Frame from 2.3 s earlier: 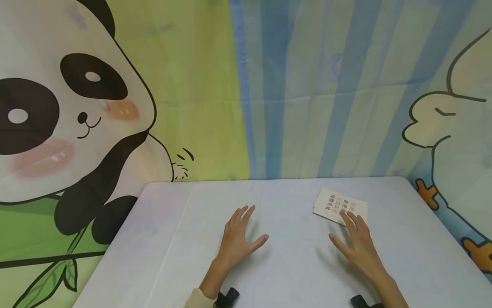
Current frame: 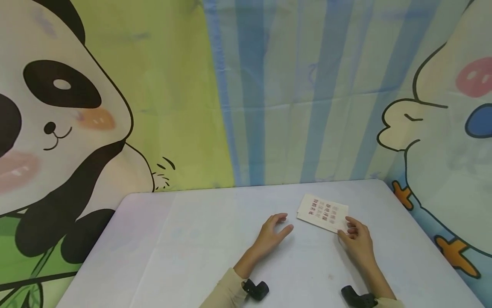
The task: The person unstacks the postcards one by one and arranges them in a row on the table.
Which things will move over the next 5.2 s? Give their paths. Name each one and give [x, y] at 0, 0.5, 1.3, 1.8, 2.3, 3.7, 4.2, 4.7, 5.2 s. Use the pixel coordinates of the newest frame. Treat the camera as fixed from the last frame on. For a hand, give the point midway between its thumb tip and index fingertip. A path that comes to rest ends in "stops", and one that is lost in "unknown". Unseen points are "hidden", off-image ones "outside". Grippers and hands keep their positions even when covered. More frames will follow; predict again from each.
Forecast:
cream postcard with red and gray characters: [323, 213] [323, 213] [323, 213] [322, 213] [321, 211] [322, 209] [319, 211] [319, 216] [319, 223]
left hand: [289, 221] [293, 219] [298, 213] [298, 214] [297, 214] [295, 209] [292, 214] [292, 218] [293, 227]

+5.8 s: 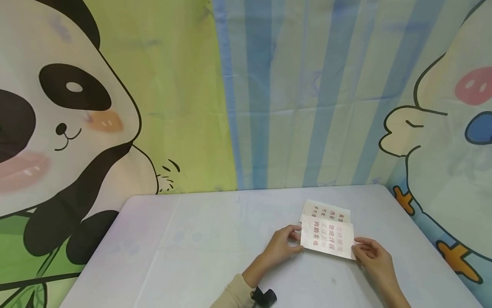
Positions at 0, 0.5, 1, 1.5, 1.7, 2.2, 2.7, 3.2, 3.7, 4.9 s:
cream postcard with red and gray characters: [327, 236] [330, 244] [334, 248] [338, 252] [340, 255] [341, 258] stops
left hand: [301, 241] [302, 246] [306, 251] [310, 255] [311, 257] [313, 265] [313, 267] [313, 266] [308, 253] [301, 228]
right hand: [354, 244] [355, 248] [358, 247] [363, 249] [364, 250] [365, 253] [365, 254] [366, 254] [368, 247] [348, 240]

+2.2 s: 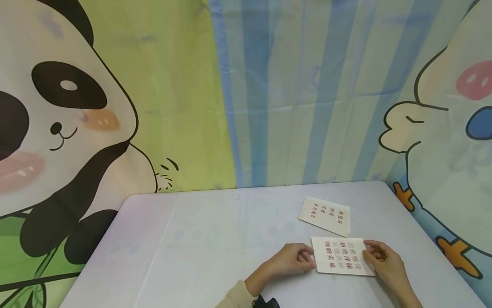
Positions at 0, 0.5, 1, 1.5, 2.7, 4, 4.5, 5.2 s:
left hand: [313, 263] [313, 265] [313, 264] [308, 250] [301, 225] stops
right hand: [365, 250] [365, 251] [366, 251] [368, 245] [348, 237] [348, 238] [349, 237] [353, 232]

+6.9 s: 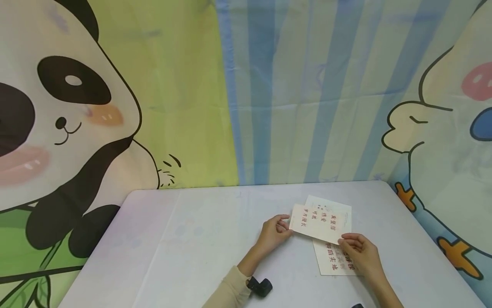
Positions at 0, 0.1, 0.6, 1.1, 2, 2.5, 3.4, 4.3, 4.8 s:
cream postcard with red characters: [316, 224] [315, 224] [311, 226] [308, 228] [301, 237] [295, 244] [290, 255] stops
left hand: [290, 226] [290, 227] [287, 230] [283, 234] [275, 245] [269, 252] [264, 265] [262, 270] [263, 263]
right hand: [341, 239] [340, 239] [336, 238] [330, 242] [323, 253] [318, 259] [316, 268] [314, 270] [315, 266]

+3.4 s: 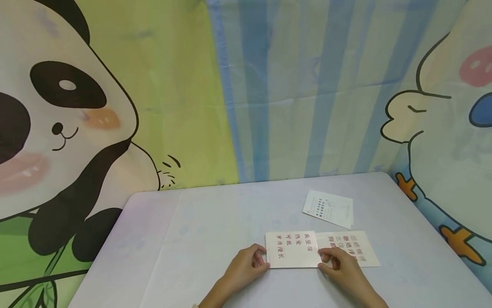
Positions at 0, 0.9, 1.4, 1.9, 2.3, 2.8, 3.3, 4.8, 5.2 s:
left hand: [267, 261] [265, 267] [266, 260] [277, 243] [290, 235] [302, 219] stops
right hand: [318, 262] [317, 265] [318, 261] [326, 253] [331, 244] [336, 233] [345, 224] [351, 228] [351, 228]

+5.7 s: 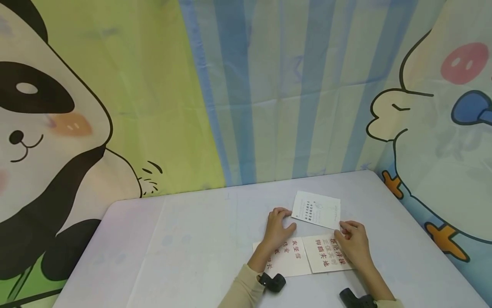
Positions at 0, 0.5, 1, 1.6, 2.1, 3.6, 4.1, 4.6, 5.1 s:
white postcard with small dark text: [317, 210] [316, 209] [316, 209] [316, 209] [316, 209] [309, 213] [303, 213] [293, 221] [282, 227]
left hand: [292, 219] [293, 219] [292, 219] [292, 219] [292, 219] [283, 212] [276, 216] [268, 225] [257, 232]
right hand: [340, 230] [340, 229] [338, 229] [336, 231] [336, 231] [332, 226] [327, 225] [318, 230] [307, 235]

